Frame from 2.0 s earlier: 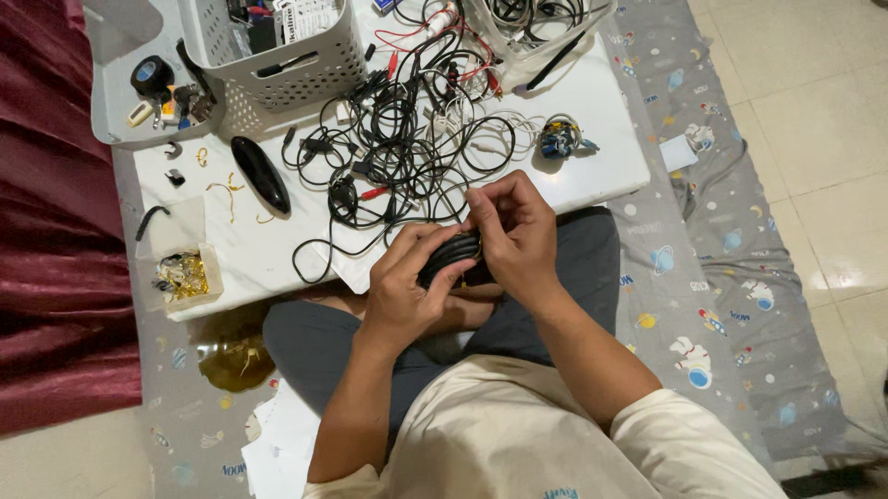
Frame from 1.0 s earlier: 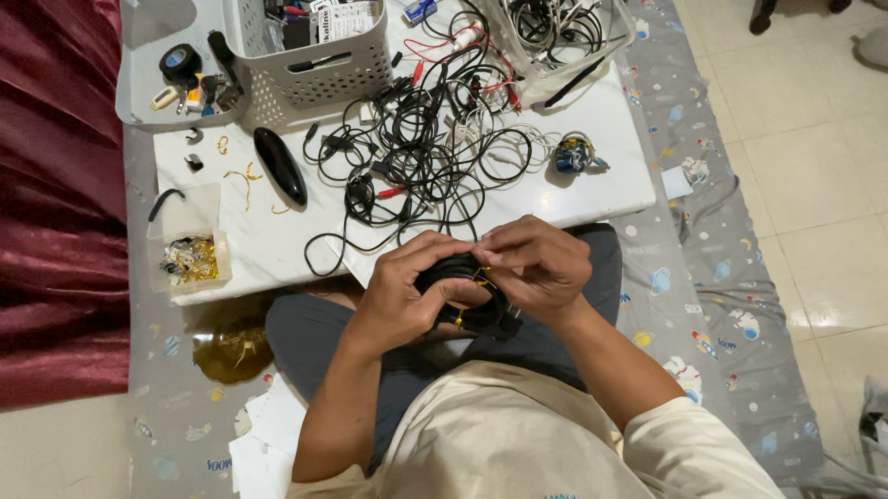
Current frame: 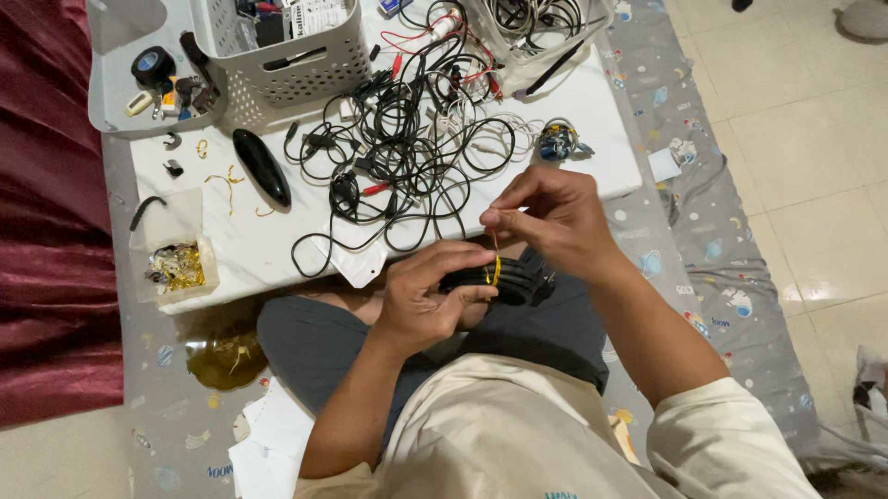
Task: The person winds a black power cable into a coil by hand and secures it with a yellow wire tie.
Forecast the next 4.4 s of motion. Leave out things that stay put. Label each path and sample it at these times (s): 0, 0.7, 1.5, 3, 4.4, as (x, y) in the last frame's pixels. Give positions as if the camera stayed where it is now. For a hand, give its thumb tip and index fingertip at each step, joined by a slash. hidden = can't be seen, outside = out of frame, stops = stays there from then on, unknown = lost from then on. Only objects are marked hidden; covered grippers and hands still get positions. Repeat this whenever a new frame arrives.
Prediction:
thick black coiled power cable: (494, 281) (464, 291) (452, 270) (454, 268) (426, 208)
yellow wire tie: (497, 265) (471, 266) (465, 240) (459, 241) (397, 184)
left hand: (483, 289)/(490, 256) (462, 284)/(466, 250) (456, 262)/(453, 231) (448, 246)/(450, 224) (390, 190)/(391, 155)
right hand: (494, 216)/(503, 213) (476, 285)/(462, 284) (469, 254)/(467, 216) (466, 254)/(463, 253) (409, 191)/(432, 163)

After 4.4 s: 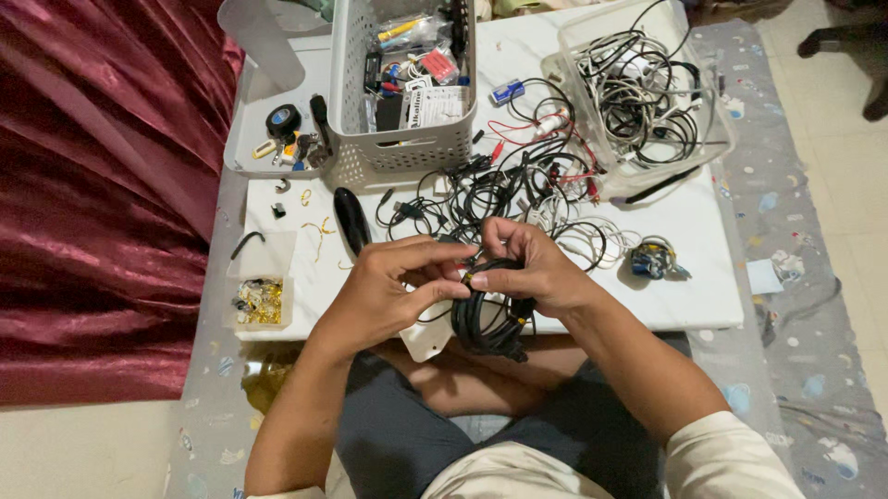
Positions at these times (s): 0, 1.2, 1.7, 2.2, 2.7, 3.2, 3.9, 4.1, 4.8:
thick black coiled power cable: (491, 305) (491, 201) (492, 200) (490, 210) (491, 205) (493, 194) (487, 202) (483, 215) (432, 196)
yellow wire tie: (468, 276) (467, 195) (471, 190) (475, 201) (472, 195) (476, 178) (470, 197) (464, 213) (390, 189)
left hand: (460, 287)/(467, 255) (469, 188)/(458, 192) (467, 191)/(463, 188) (460, 206)/(468, 187) (467, 193)/(474, 179) (457, 181)/(462, 164) (463, 198)/(464, 186) (460, 210)/(460, 204) (381, 191)/(386, 179)
right hand: (478, 280)/(506, 255) (475, 211)/(476, 179) (476, 207)/(469, 173) (479, 222)/(473, 181) (473, 217)/(480, 180) (480, 201)/(481, 166) (473, 220)/(496, 148) (476, 226)/(493, 148) (488, 188)/(470, 173)

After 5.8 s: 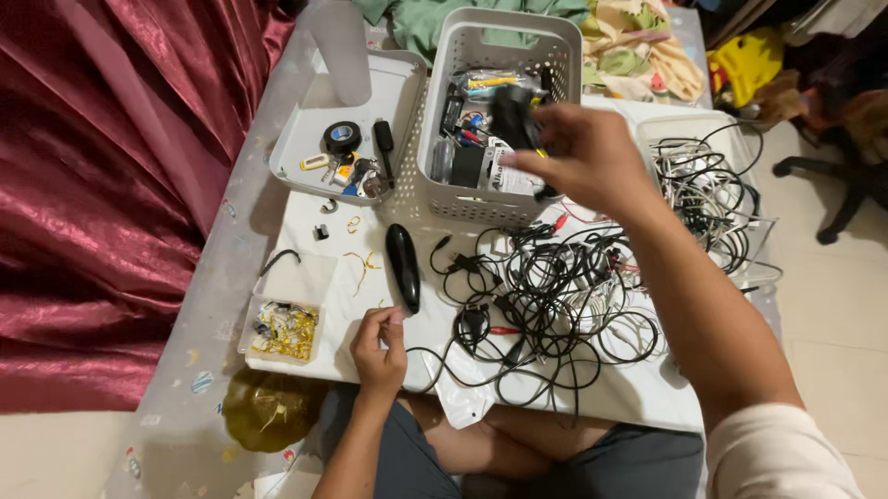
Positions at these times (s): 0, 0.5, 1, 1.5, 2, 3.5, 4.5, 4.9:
thick black coiled power cable: (515, 122) (446, 151) (453, 152) (483, 173) stops
thin black cable: hidden hidden hidden hidden hidden (597, 225) (650, 184) (636, 300)
left hand: (397, 316)/(398, 310) (403, 307)/(402, 305) (409, 307)/(407, 305) (402, 306)/(402, 305) (407, 306)/(406, 308) (454, 320)/(452, 319) (575, 248)/(575, 251) (552, 211)/(554, 219)
right hand: (513, 171)/(530, 140) (449, 160)/(479, 123) (446, 171)/(436, 149) (559, 228)/(561, 216) (593, 407)/(593, 394) (611, 207)/(612, 203) (711, 214)/(684, 254) (717, 303)/(679, 329)

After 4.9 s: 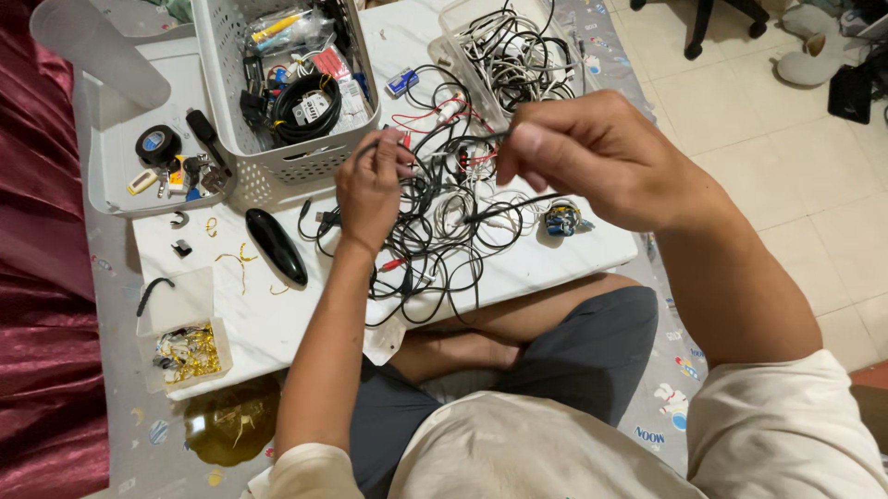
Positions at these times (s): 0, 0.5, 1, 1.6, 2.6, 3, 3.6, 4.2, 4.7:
thin black cable: (486, 180) (393, 195) (518, 152) (470, 157) (476, 312) (524, 297) (526, 310) (428, 241) (394, 185)
left hand: (395, 131)/(405, 141) (391, 132)/(425, 114) (485, 214)/(483, 173) (352, 115)/(347, 80) (475, 357)/(450, 302) (444, 265)/(442, 261) (521, 379)/(522, 355) (414, 238)/(417, 229) (383, 196)/(387, 182)
right hand: (521, 139)/(510, 179) (458, 185)/(451, 165) (529, 83)/(514, 119) (558, 131)/(549, 143) (525, 322)/(525, 357) (642, 358)/(610, 384) (540, 334)/(522, 351) (448, 220)/(435, 258) (409, 172)/(426, 194)

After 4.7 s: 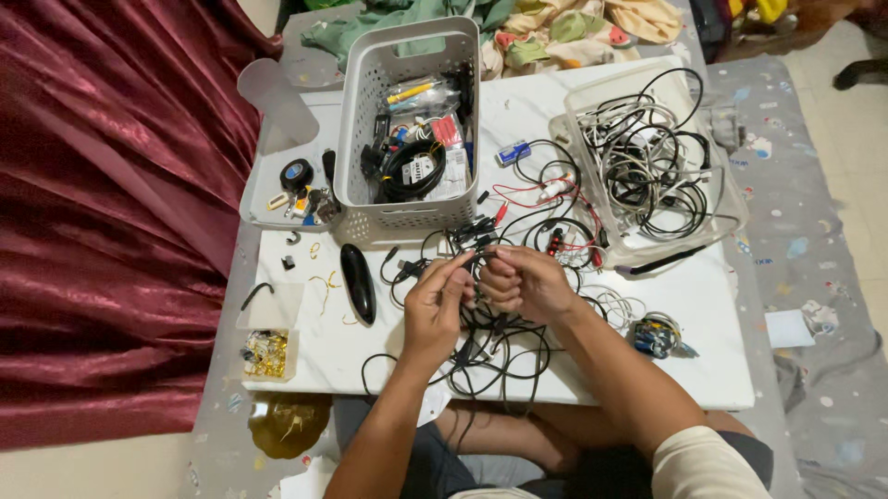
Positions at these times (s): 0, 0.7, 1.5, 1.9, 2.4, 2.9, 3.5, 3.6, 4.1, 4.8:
thin black cable: (481, 259) (485, 250) (477, 251) (464, 261) (473, 266) (464, 268) (476, 266) (478, 264) (481, 259) (456, 278)
left hand: (465, 273)/(476, 254) (465, 258)/(470, 245) (464, 313)/(470, 294) (467, 267)/(460, 251) (464, 263)/(470, 239) (444, 268)/(453, 250) (454, 273)/(469, 261) (454, 273)/(469, 269) (460, 285)/(464, 269) (444, 304)/(448, 289)
right hand: (502, 247)/(516, 273) (494, 247)/(463, 239) (480, 250)/(457, 222) (479, 258)/(461, 285) (483, 254)/(484, 284) (486, 251)/(490, 283) (485, 256)/(451, 251) (485, 255)/(452, 251) (487, 252)/(458, 236) (461, 287)/(436, 265)

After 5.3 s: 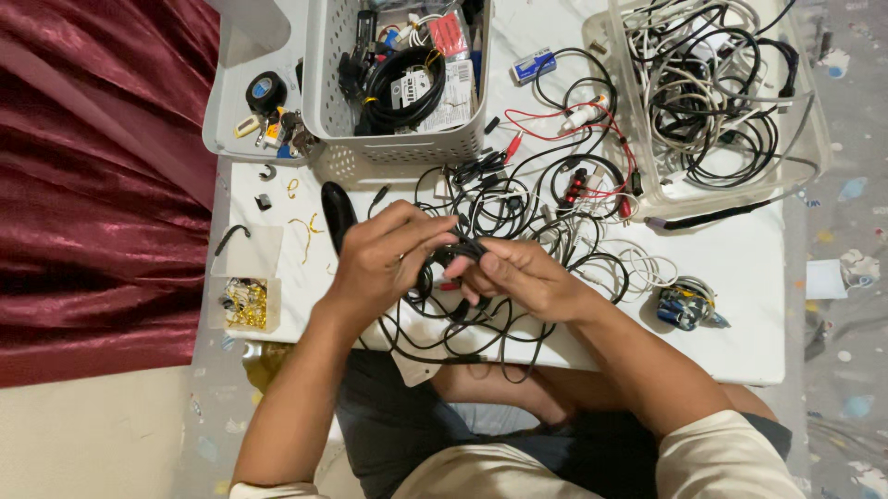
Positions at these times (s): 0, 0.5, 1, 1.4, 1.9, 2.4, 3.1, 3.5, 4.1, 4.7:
thin black cable: (462, 256) (486, 238) (444, 263) (462, 262) (480, 254) (508, 225) (501, 233) (457, 274) (447, 301) (435, 300)
left hand: (445, 242)/(454, 214) (444, 315)/(463, 277) (423, 313)/(420, 298) (436, 255)/(440, 240) (459, 262)/(460, 247) (491, 245)/(485, 208) (472, 228)/(478, 203) (434, 274)/(448, 245) (428, 306)/(446, 265) (431, 301)/(415, 265)
right hand: (487, 255)/(447, 269) (495, 237)/(461, 204) (454, 280)/(437, 277) (490, 250)/(492, 282) (504, 224)/(513, 259) (549, 196)/(544, 245) (544, 205)/(520, 245) (464, 248)/(456, 272) (459, 290)/(460, 303) (455, 291)/(468, 304)

